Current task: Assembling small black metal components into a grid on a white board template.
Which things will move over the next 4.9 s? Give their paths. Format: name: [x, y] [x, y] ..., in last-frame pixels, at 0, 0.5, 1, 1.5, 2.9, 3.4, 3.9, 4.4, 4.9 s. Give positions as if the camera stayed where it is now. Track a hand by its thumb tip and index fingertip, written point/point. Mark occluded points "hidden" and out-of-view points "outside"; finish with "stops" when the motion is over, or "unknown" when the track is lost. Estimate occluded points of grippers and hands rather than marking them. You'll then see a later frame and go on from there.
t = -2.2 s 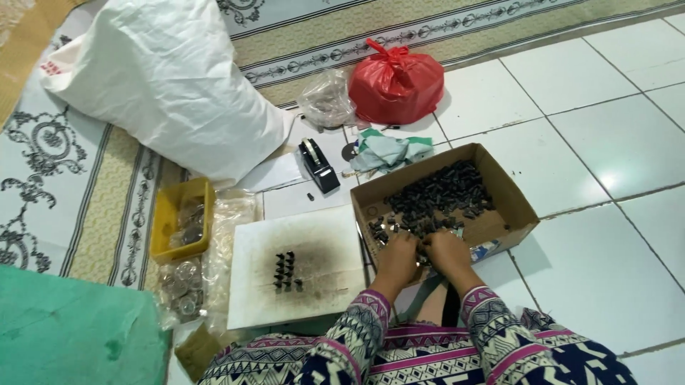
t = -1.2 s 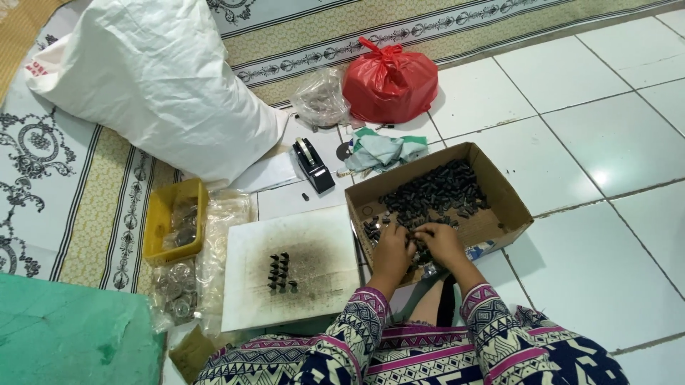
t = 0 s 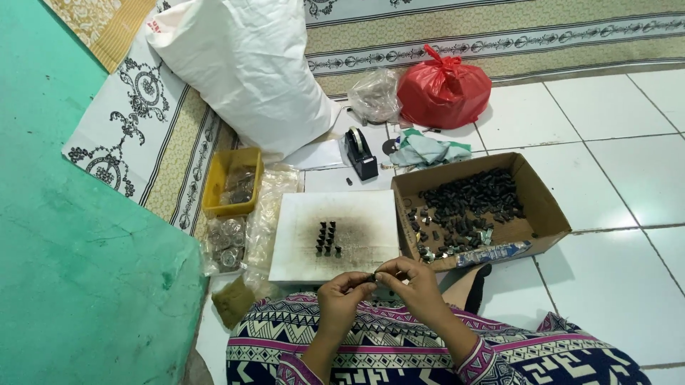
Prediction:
small black metal component: [372, 277] [377, 287] [364, 262] [343, 241] stops
small black metal component: hidden hidden hidden hidden hidden hidden [424, 240] [386, 272] [380, 283]
left hand: [374, 285]/[371, 277] [380, 294]/[379, 286] [364, 271]/[363, 258] [331, 243]/[337, 231] [438, 241]/[443, 236] [427, 236]/[427, 236] [418, 248]/[422, 242] [380, 287]/[380, 275] [378, 288]/[378, 279]
right hand: [378, 275]/[376, 275] [380, 290]/[382, 290] [367, 265]/[365, 260] [351, 241]/[351, 236] [442, 237]/[443, 233] [442, 238]/[442, 241] [430, 245]/[428, 239] [390, 271]/[388, 274] [385, 284]/[387, 285]

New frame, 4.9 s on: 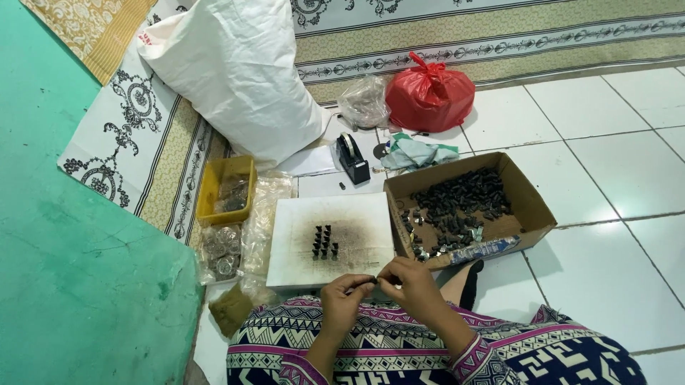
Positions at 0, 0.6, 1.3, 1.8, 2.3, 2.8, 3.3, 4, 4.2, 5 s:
small black metal component: [375, 280] [359, 256] [339, 238] [342, 238] [335, 242] stops
small black metal component: hidden hidden hidden hidden hidden hidden hidden hidden [443, 231] [392, 265]
left hand: [373, 286]/[372, 277] [357, 264]/[357, 254] [329, 238]/[335, 227] [330, 238]/[335, 227] [389, 247]/[395, 240] [439, 254]/[439, 245] [426, 247]/[427, 242] [429, 239]/[431, 230] [443, 235]/[441, 228] [382, 273]/[378, 266]
right hand: [379, 281]/[381, 282] [361, 262]/[358, 253] [344, 238]/[341, 233] [348, 243]/[344, 234] [428, 217]/[422, 208] [458, 239]/[459, 245] [453, 241]/[448, 243] [449, 242]/[445, 243] [448, 234]/[443, 233] [397, 268]/[394, 266]

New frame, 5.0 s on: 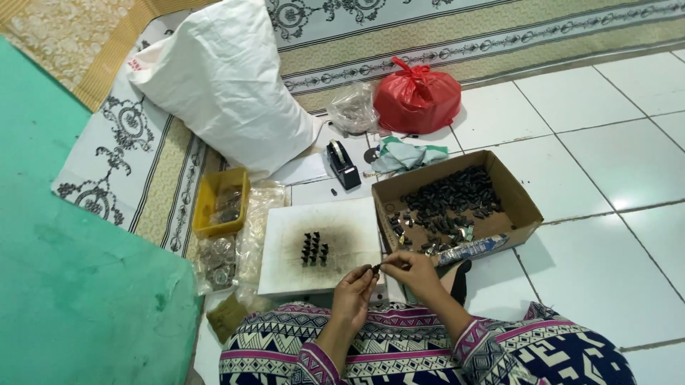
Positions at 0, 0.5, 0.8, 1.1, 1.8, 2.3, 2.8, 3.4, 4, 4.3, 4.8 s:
small black metal component: [378, 266] [366, 289] [374, 300] [371, 297] [378, 306] [370, 289] [342, 247] [328, 236] stops
left hand: [371, 275]/[368, 267] [362, 295]/[359, 287] [370, 303]/[370, 295] [369, 298]/[367, 290] [376, 309]/[375, 302] [368, 293]/[367, 287] [327, 254]/[324, 244] [317, 238]/[323, 226] [375, 227]/[379, 218] [422, 247]/[424, 240] [423, 250]/[424, 245]
right hand: [382, 269]/[381, 267] [372, 290]/[373, 291] [378, 301]/[381, 302] [375, 300]/[376, 298] [382, 312]/[382, 307] [372, 296]/[370, 290] [346, 251]/[346, 245] [335, 242]/[331, 235] [389, 227]/[383, 218] [449, 237]/[445, 230] [442, 250]/[439, 247]

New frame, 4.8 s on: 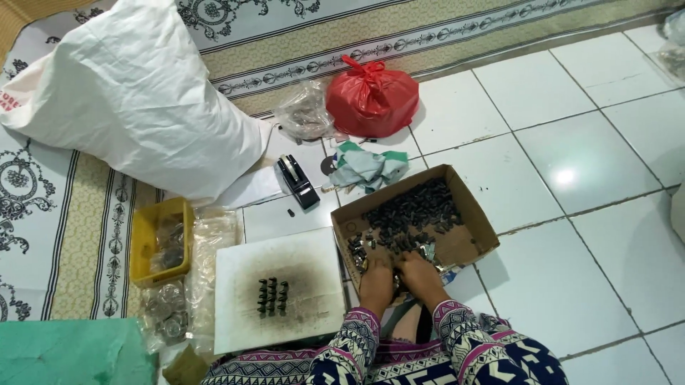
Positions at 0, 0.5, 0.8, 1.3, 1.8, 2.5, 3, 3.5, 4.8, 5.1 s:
small black metal component: hidden [391, 272] [388, 289] [407, 289] [411, 286] [374, 310] [323, 343] [318, 361] [304, 369] [306, 381]
left hand: [382, 279]/[384, 273] [383, 280]/[382, 267] [380, 293]/[382, 287] [389, 294]/[387, 283] [377, 280]/[378, 278] [366, 319]/[362, 310] [327, 348]/[320, 341] [322, 368]/[315, 362] [306, 380]/[302, 369] outside/[303, 378]
right hand: [401, 275]/[399, 270] [397, 275]/[395, 271] [391, 290]/[390, 284] [407, 293]/[407, 286] [410, 289]/[409, 286] [379, 309]/[376, 306] [328, 343]/[328, 341] [323, 360]/[324, 357] [309, 373]/[308, 371] [312, 383]/[311, 380]

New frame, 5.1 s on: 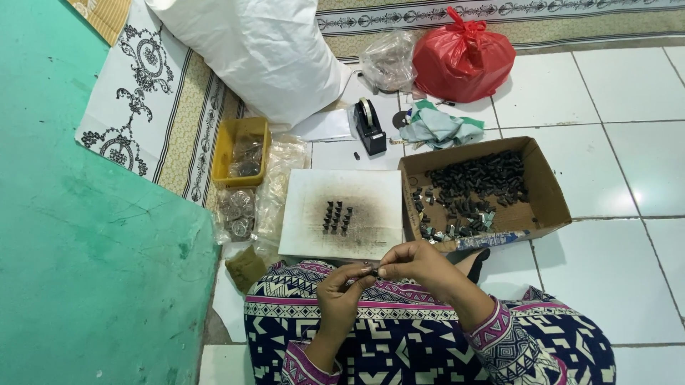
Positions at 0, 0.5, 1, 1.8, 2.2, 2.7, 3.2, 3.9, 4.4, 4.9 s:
small black metal component: [375, 272] [375, 275] [372, 266] [350, 201] stops
left hand: [374, 279]/[371, 270] [378, 282]/[374, 274] [373, 273]/[370, 265] [336, 205]/[338, 189] [336, 201]/[339, 187] [382, 206]/[387, 194] [425, 232]/[428, 230] [424, 230]/[427, 231] [428, 228]/[428, 229] [446, 228]/[439, 218]
right hand: [379, 274]/[379, 273] [379, 280]/[378, 276] [375, 270]/[375, 267] [356, 204]/[352, 198] [355, 206]/[349, 199] [405, 202]/[399, 192] [456, 234]/[453, 224] [461, 228]/[455, 222] [461, 229]/[457, 220] [449, 230]/[444, 224]

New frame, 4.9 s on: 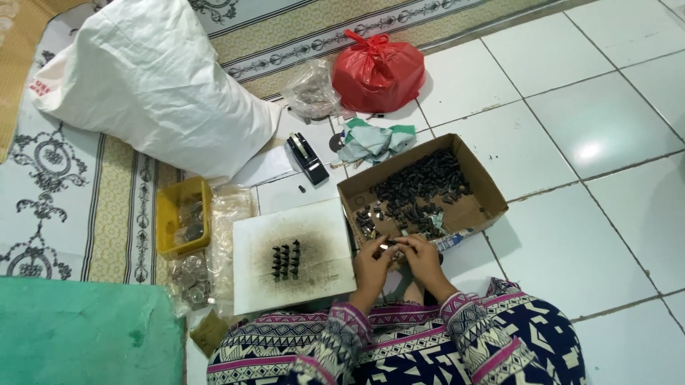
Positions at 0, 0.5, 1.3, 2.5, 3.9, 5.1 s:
small black metal component: [391, 244] [372, 279] [359, 315] [317, 342] [265, 277] [272, 280]
left hand: [394, 246]/[386, 236] [370, 291]/[368, 280] [355, 320]/[353, 312] [320, 348]/[317, 341] [262, 280]/[262, 270] [409, 234]/[413, 227]
right hand: [401, 244]/[395, 239] [380, 279]/[375, 273] [365, 312]/[361, 310] [320, 348]/[319, 347] [273, 278]/[272, 276] [443, 224]/[441, 218]

